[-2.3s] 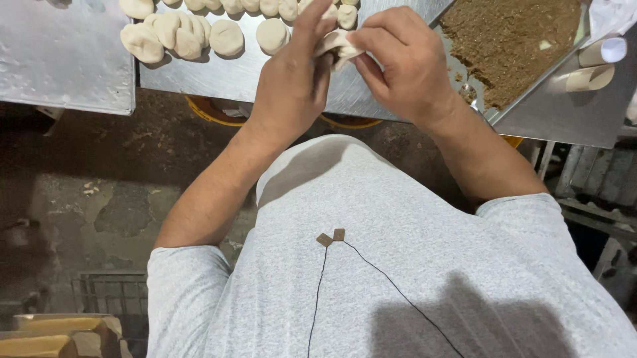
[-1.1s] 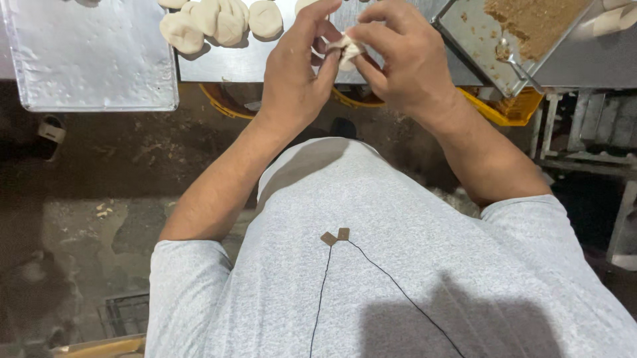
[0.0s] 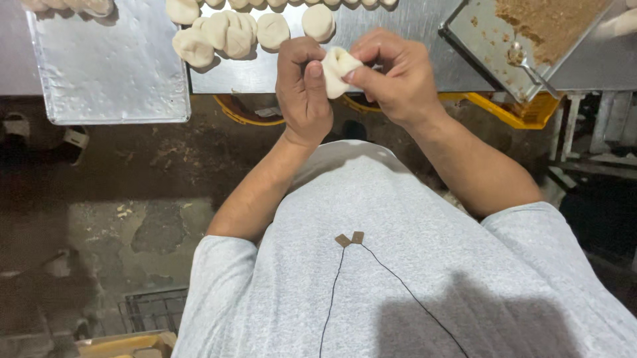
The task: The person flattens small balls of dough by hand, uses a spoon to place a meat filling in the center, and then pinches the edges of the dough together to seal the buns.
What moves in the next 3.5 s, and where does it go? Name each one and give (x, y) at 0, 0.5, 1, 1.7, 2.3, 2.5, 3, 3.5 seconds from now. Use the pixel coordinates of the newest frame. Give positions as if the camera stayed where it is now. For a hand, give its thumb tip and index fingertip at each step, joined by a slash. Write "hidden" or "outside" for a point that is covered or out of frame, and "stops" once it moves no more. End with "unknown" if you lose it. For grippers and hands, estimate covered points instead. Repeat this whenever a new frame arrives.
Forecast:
filled dough bun: (338, 72) (349, 75) (355, 70) (336, 91) (342, 89) (347, 90) (364, 93) (383, 86)
left hand: (318, 61)/(321, 52) (333, 45)/(334, 52) (340, 51)/(330, 56) (343, 75)/(324, 67) (349, 92)/(327, 68) (361, 100)/(334, 69) (384, 103)/(356, 69) (407, 108)/(379, 52)
right hand: (349, 70)/(349, 62) (362, 78)/(365, 57) (371, 72)/(369, 49) (352, 88)/(349, 73) (357, 86)/(351, 69) (364, 90)/(362, 75) (381, 91)/(379, 79) (399, 84)/(401, 69)

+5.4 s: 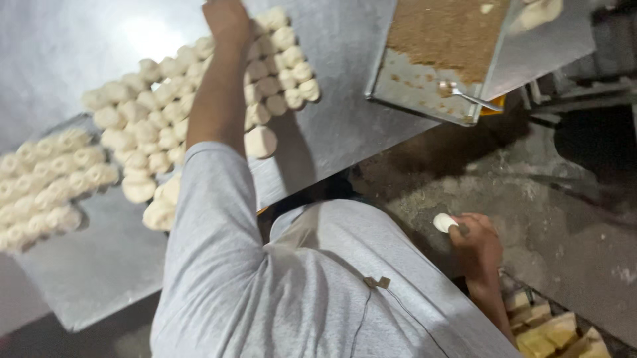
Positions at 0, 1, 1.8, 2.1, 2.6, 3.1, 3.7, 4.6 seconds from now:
filled dough bun: (444, 223) (424, 147) (332, 133) (319, 126) (320, 159) (311, 180) (239, 219) hidden
white paper liner: hidden hidden (313, 137) (313, 137) (316, 165) (309, 183) (246, 232) hidden
right hand: (452, 226)/(454, 216) (435, 149)/(433, 140) (341, 128)/(337, 123) (327, 121)/(325, 116) (328, 153)/(328, 150) (316, 181)/(308, 177) (240, 256)/(210, 237) unknown

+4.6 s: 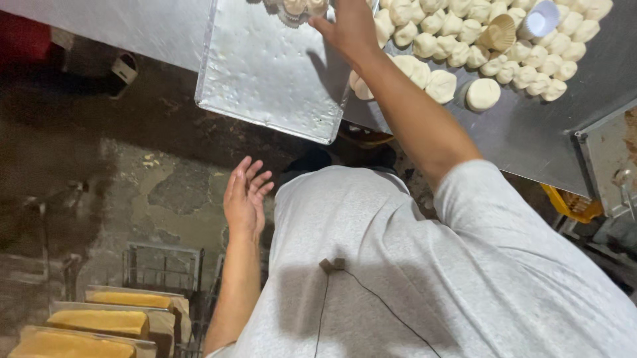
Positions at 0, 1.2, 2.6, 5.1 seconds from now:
dough round for a bun: (484, 93) (476, 91) (629, 216) (478, 146)
left hand: (240, 172)/(249, 158) (470, 81)/(481, 82) (630, 213)/(630, 204) (477, 143)/(475, 133)

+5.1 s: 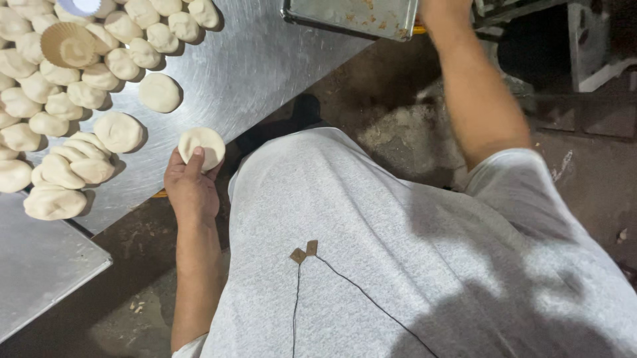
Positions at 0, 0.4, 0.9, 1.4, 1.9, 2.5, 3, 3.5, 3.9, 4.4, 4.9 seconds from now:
dough round for a bun: (201, 148) (230, 117) (364, 17) (376, 17) (390, 34) (398, 90) (305, 220) (283, 217) (287, 187) (282, 180) (271, 179)
metal spoon: hidden hidden (437, 2) (450, 3) outside outside stops
left hand: (197, 147)/(194, 135) (229, 115)/(226, 102) (351, 5)/(359, 3) (392, 14)/(377, 1) (402, 41)/(387, 12) (398, 98)/(380, 56) (310, 228)/(297, 205) (284, 218)/(242, 221) (287, 177)/(229, 175) (275, 172)/(223, 184) (268, 180)/(234, 188)

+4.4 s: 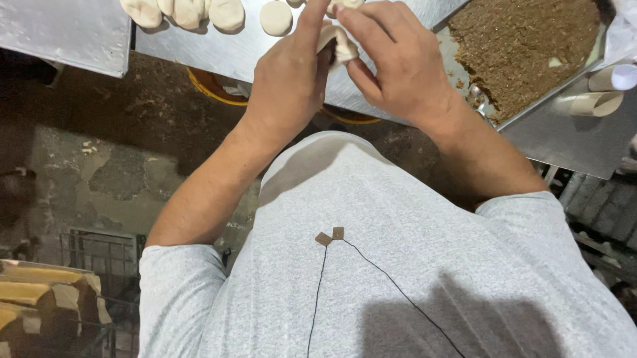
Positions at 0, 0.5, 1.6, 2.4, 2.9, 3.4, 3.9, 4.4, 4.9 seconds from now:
dough round for a bun: (338, 45) (333, 38) (306, 75) (294, 82) (281, 83) (289, 85) (279, 93) (273, 115) (277, 122)
left hand: (325, 53)/outside (320, 49)/(319, 6) (299, 73)/(280, 32) (282, 73)/(275, 47) (255, 67)/(262, 70) (270, 54)/(272, 68) (273, 79)/(262, 72) (277, 114)/(264, 95) (282, 119)/(271, 97)
right hand: (357, 55)/(351, 28) (349, 52)/(346, 38) (319, 79)/(318, 68) (302, 87)/(302, 75) (294, 89)/(291, 70) (297, 86)/(293, 72) (293, 93)/(297, 83) (295, 117)/(297, 110) (301, 119)/(301, 114)

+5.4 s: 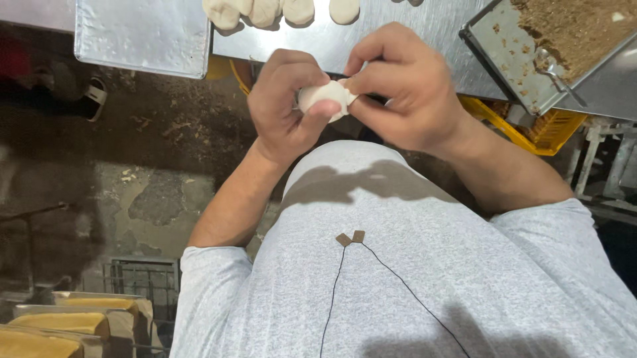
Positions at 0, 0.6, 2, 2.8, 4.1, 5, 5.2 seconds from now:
dough round for a bun: (324, 100) (338, 82) (403, 38) (468, 96) (352, 47) (327, 55) (303, 52)
white paper liner: hidden hidden hidden hidden (343, 45) (330, 77) (301, 71)
left hand: (339, 101)/(318, 78) (360, 82)/(332, 54) (383, 3)/outside outside (329, 17)/(351, 26) (329, 35)/(343, 50) (296, 27)/(317, 38)
right hand: (349, 96)/(347, 87) (357, 72)/(359, 53) (425, 42)/(421, 25) (480, 96)/(482, 90) (364, 45)/(365, 39) (341, 56)/(323, 29) (320, 59)/(310, 7)

